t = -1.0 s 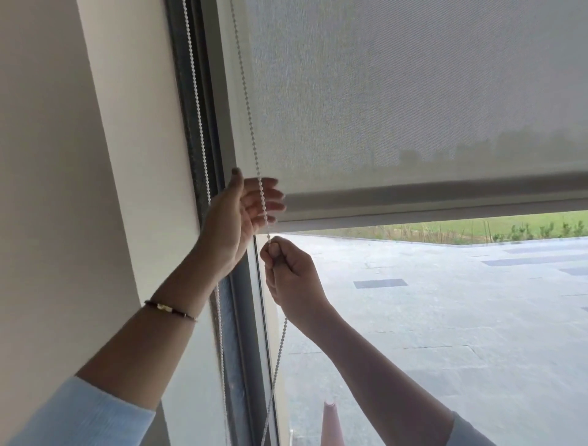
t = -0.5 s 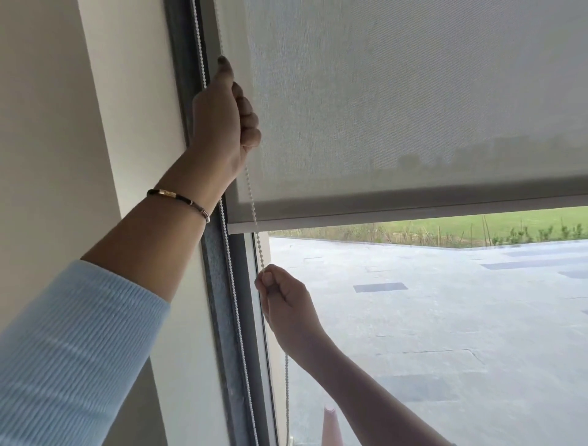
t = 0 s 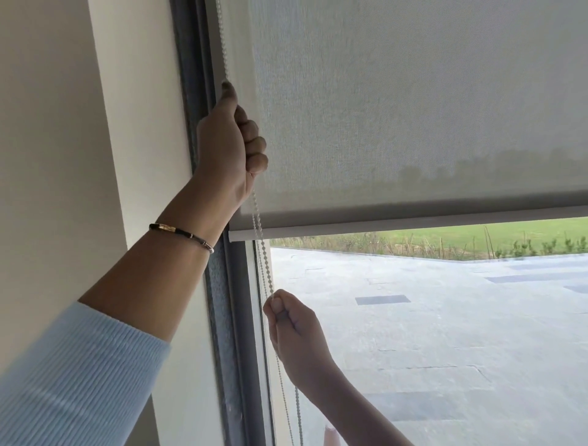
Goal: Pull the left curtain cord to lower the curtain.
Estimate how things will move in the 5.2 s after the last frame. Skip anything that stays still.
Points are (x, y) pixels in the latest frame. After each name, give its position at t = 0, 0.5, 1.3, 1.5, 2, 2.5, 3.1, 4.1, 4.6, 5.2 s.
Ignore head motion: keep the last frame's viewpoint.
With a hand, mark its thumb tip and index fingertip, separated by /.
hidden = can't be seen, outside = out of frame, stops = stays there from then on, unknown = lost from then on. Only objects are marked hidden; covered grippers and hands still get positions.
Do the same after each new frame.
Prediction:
white beaded curtain cord: (257, 216) (256, 221) (261, 234) (258, 238) (260, 239) (245, 241) (253, 230) (310, 243) (313, 236) (317, 240)
gray roller blind: (412, 112) (425, 101) (439, 105) (443, 107) (465, 102) (465, 102) (465, 102) (476, 91) (458, 95) (445, 99)
left hand: (232, 86)/(231, 128) (230, 101)/(229, 142) (229, 108)/(232, 153) (228, 119)/(230, 159) (224, 101)/(221, 150) (212, 74)/(203, 128) (235, 120)/(238, 163) (290, 159)/(307, 170) (297, 144)/(308, 159) (298, 144)/(316, 158)
right hand: (280, 310)/(280, 326) (284, 320)/(284, 337) (289, 332)/(289, 352) (289, 340)/(287, 355) (277, 289)/(292, 273) (234, 302)/(267, 280) (274, 297)/(263, 297) (318, 320)/(305, 320) (313, 326)/(302, 326) (316, 293)/(307, 291)

